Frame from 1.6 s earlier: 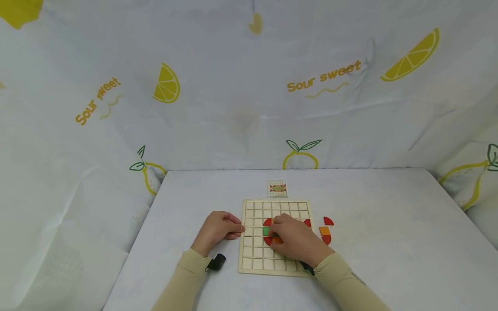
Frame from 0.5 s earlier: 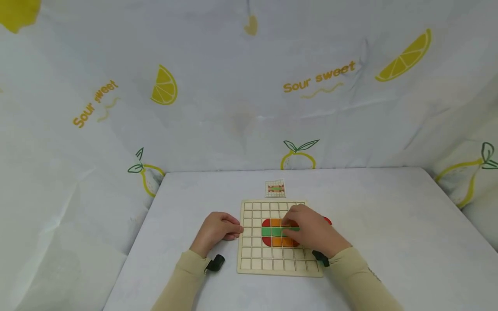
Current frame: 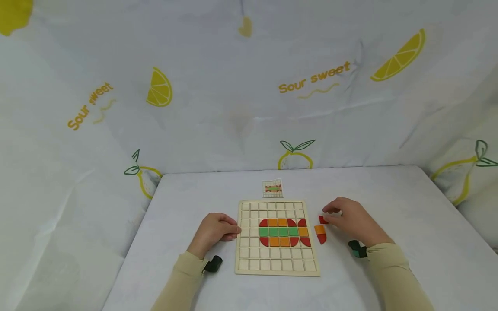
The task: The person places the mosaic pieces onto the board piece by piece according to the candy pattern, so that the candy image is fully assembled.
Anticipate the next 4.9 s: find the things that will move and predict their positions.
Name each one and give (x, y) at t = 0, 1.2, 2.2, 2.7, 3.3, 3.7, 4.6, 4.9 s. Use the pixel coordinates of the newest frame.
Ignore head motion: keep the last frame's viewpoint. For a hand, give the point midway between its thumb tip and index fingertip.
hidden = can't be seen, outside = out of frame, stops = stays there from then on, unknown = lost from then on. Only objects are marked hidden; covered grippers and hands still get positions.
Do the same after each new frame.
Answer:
red quarter-circle tile: (323, 220) (322, 218) (257, 218) (253, 220) stops
right hand: (329, 218) (326, 221) (260, 221) (256, 224) (257, 225) (273, 217) (327, 229) (326, 229)

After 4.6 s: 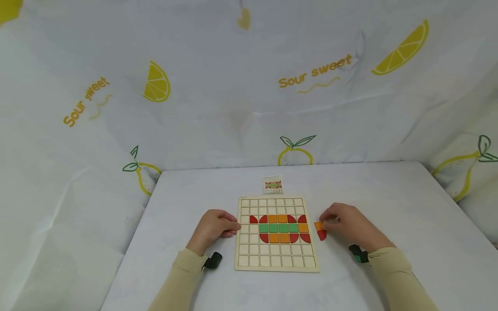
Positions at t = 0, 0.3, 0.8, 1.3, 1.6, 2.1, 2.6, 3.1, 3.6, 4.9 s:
orange square tile: (319, 225) (318, 224) (319, 223) (319, 222) (318, 222) (292, 217) (261, 226) (253, 228) stops
right hand: (328, 226) (326, 225) (327, 225) (328, 226) (327, 226) (299, 220) (268, 229) (261, 232) (261, 231) (329, 239)

